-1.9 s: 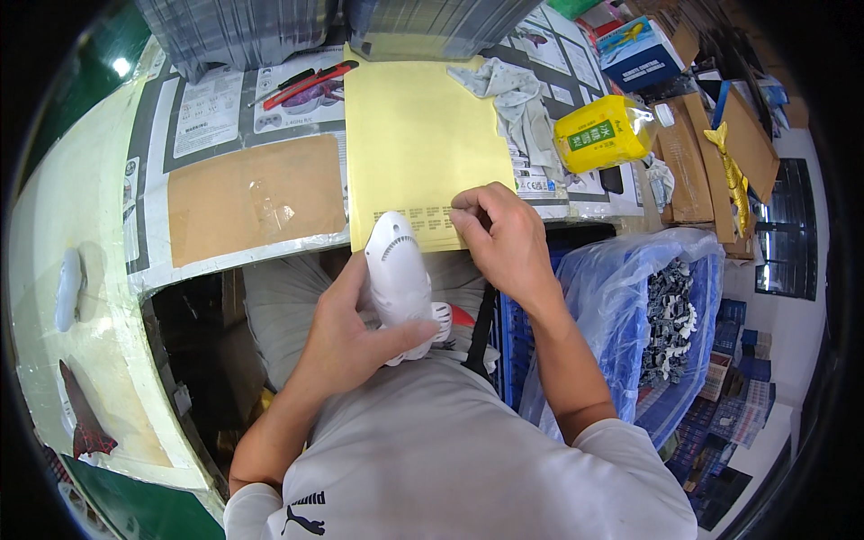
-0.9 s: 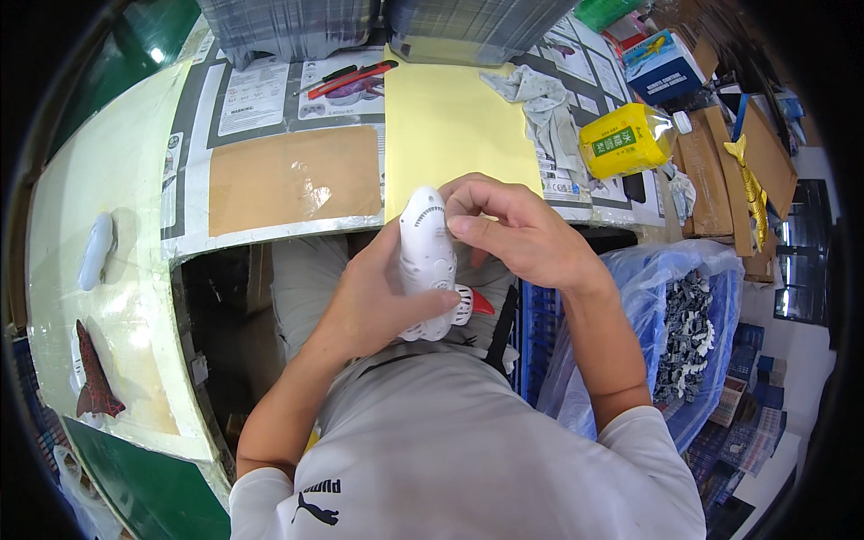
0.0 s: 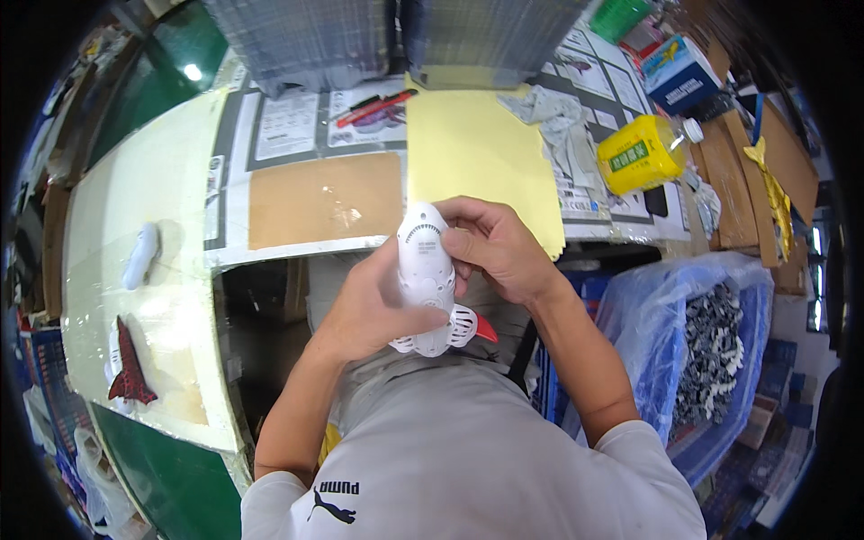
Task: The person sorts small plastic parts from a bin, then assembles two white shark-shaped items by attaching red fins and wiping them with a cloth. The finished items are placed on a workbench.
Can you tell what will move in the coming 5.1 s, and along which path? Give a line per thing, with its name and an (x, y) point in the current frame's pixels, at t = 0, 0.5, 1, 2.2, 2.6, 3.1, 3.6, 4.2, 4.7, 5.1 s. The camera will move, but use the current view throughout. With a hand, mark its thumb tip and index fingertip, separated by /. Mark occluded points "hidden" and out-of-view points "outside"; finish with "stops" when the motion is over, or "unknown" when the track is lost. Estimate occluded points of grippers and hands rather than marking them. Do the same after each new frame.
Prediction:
white and red toy shark body: (428, 277) (120, 171) (152, 199) stops
white and red toy shark body: (127, 369) (127, 369) (127, 369) (134, 353) (134, 357) (385, 303) (451, 281) stops
left hand: (445, 317)/(446, 244) (159, 170)/(155, 140) (138, 201)/(130, 177) (120, 353)/(125, 360) (115, 356)/(116, 342) (362, 301)/(377, 258) (471, 313)/(441, 243) (473, 314)/(434, 238) stops
right hand: (437, 239)/(422, 222) (496, 214)/(500, 227) (525, 213)/(526, 217) (490, 229)/(492, 225) (490, 232)/(491, 225) (490, 227)/(492, 222) (494, 223)/(501, 220) (488, 225)/(495, 222) (490, 229)/(493, 219) (500, 220)/(502, 222)

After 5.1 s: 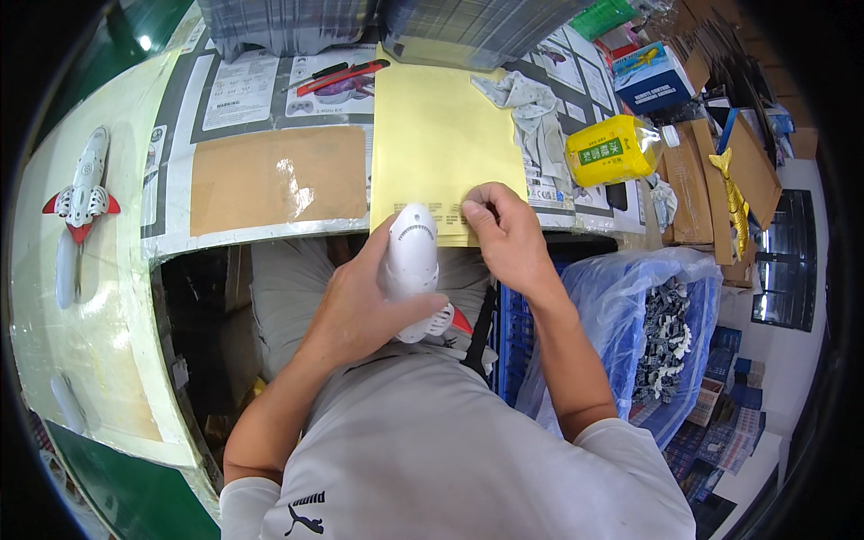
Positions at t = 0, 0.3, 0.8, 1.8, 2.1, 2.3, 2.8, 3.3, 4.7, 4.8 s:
white and red toy shark body: (414, 270) (416, 270) (417, 270) (377, 290) (145, 285) (100, 271) (107, 176) hidden (261, 228) (225, 233)
left hand: (439, 301)/(396, 222) (443, 303)/(403, 218) (446, 305)/(404, 219) (403, 324)/(367, 231) (167, 291)/(141, 229) (119, 271)/(95, 237) (124, 142)/(104, 136) (109, 151)/(102, 149) (154, 245)/(262, 167) (136, 254)/(210, 171)
right hand: (467, 205)/(468, 207) (463, 230)/(450, 230) (436, 239)/(429, 239) (448, 235)/(439, 222) (676, 518)/(656, 523) outside unknown

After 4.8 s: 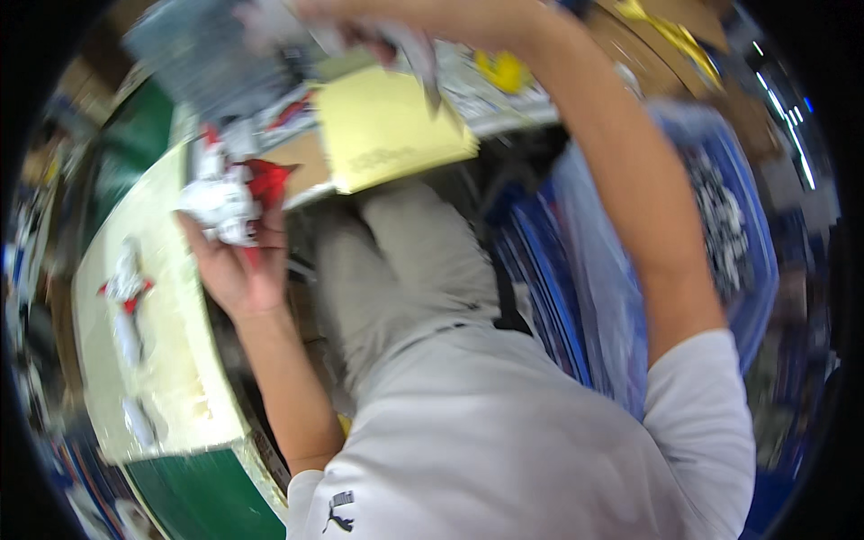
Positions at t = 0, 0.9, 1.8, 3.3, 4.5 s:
white and red toy shark body: (229, 200) (209, 155) (234, 165) (210, 205) (143, 249)
segmented toy shark tail: (365, 34) (311, 151) (307, 99) (171, 162) (150, 191)
left hand: (176, 219)/(214, 167) (200, 199)/(213, 175) (246, 213)/(248, 186) (210, 223)/(237, 204) (148, 263)/(134, 268)
right hand: (313, 20)/(321, 35) (293, 162)/(297, 153) (260, 82)/(272, 105) (237, 171)/(248, 190) (649, 176)/(650, 174)

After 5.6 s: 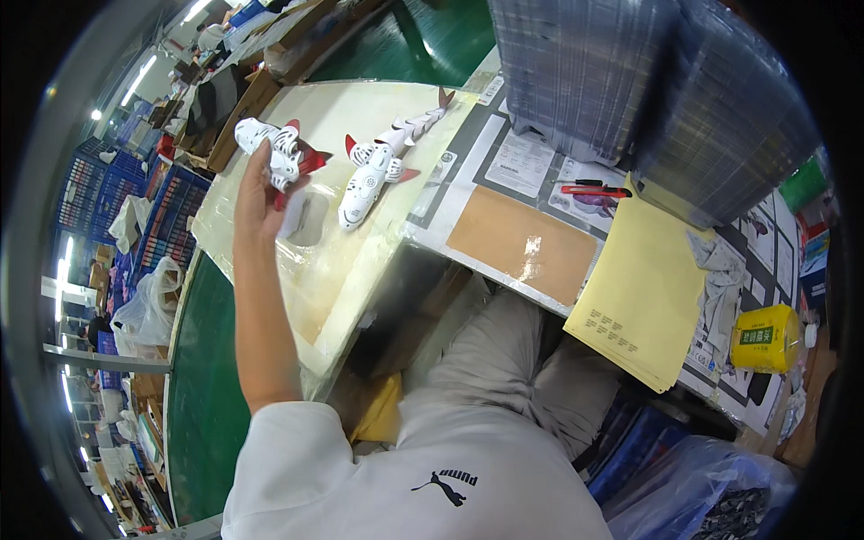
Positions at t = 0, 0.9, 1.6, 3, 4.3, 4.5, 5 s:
white and red toy shark body: (275, 151) (533, 284) (457, 276) (487, 238) (478, 248) (494, 260) (340, 237)
segmented toy shark tail: hidden (774, 401) (520, 278) (571, 305) (556, 294) (572, 282) (288, 74)
left hand: (265, 144)/(285, 138) (498, 286)/(557, 255) (429, 295)/(529, 253) (447, 222)/(493, 205) (429, 219)/(461, 206) (426, 231)/(441, 220) (282, 206)/(331, 175)

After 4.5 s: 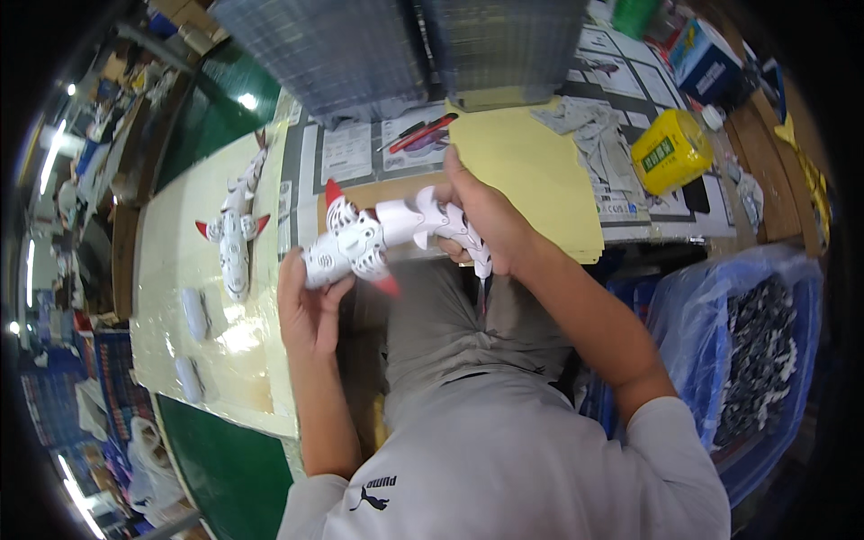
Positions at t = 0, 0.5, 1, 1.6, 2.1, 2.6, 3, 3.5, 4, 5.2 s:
white and red toy shark body: (344, 248) (211, 308) (133, 289) (152, 263) (133, 263) (148, 254) (181, 254) (173, 253) (180, 249) (742, 184)
segmented toy shark tail: (439, 223) (118, 206) (106, 219) (134, 201) (145, 184) (229, 232) (128, 172) (132, 211) (164, 195) (803, 169)
left hand: (292, 261)/(303, 244) (168, 313)/(192, 264) (127, 271)/(133, 266) (161, 258)/(151, 245) (144, 249)/(118, 236) (155, 246)/(138, 219) (186, 250)/(173, 209) (170, 242)/(170, 232) (186, 240)/(168, 221) (514, 293)/(512, 258)
right hand: (454, 145)/(412, 211) (527, 122)/(476, 157) (503, 195)/(485, 216) (506, 193)/(500, 204) (506, 197)/(500, 206) (478, 222)/(470, 227) (482, 257)/(474, 261) (494, 258)/(488, 263) (502, 291)/(497, 292) (725, 183)/(741, 167)

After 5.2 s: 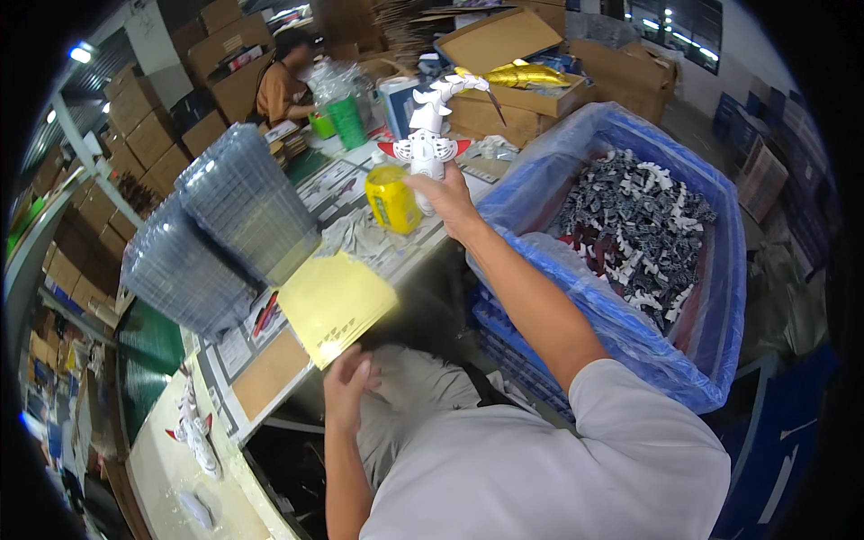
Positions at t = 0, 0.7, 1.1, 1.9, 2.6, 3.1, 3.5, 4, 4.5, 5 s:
white and red toy shark body: (427, 162) (387, 244) (395, 332) (389, 323) (311, 376) (228, 472) (224, 535) (227, 529) (225, 525) (251, 471)
white and red toy shark body: (197, 439) (197, 439) (197, 439) (197, 439) (197, 439) (197, 439) (197, 439) (201, 448) (202, 445) (245, 407)
segmented toy shark tail: (188, 394) (188, 394) (188, 394) (188, 394) (188, 394) (188, 394) (188, 394) (183, 401) (175, 430) (206, 382)
segmented toy shark tail: (445, 94) (407, 161) (373, 242) (373, 247) (283, 300) (167, 435) (166, 524) (175, 525) (173, 530) (193, 484)
left hand: (366, 363)/(358, 348) (349, 395)/(347, 376) (375, 324)/(405, 315) (376, 314)/(391, 309) (313, 373)/(322, 360) (219, 470)/(222, 458) (212, 534)/(217, 524) outside/(218, 521) (216, 535)/(216, 517) (245, 474)/(242, 459)
right hand: (409, 178)/(422, 154) (394, 249)/(384, 240) (538, 296)/(527, 293) (635, 264)/(635, 268) (586, 255)/(582, 247) (405, 219)/(402, 217) (222, 429)/(232, 420) (187, 447)/(217, 442) (204, 436)/(219, 450) (266, 426)/(251, 394)

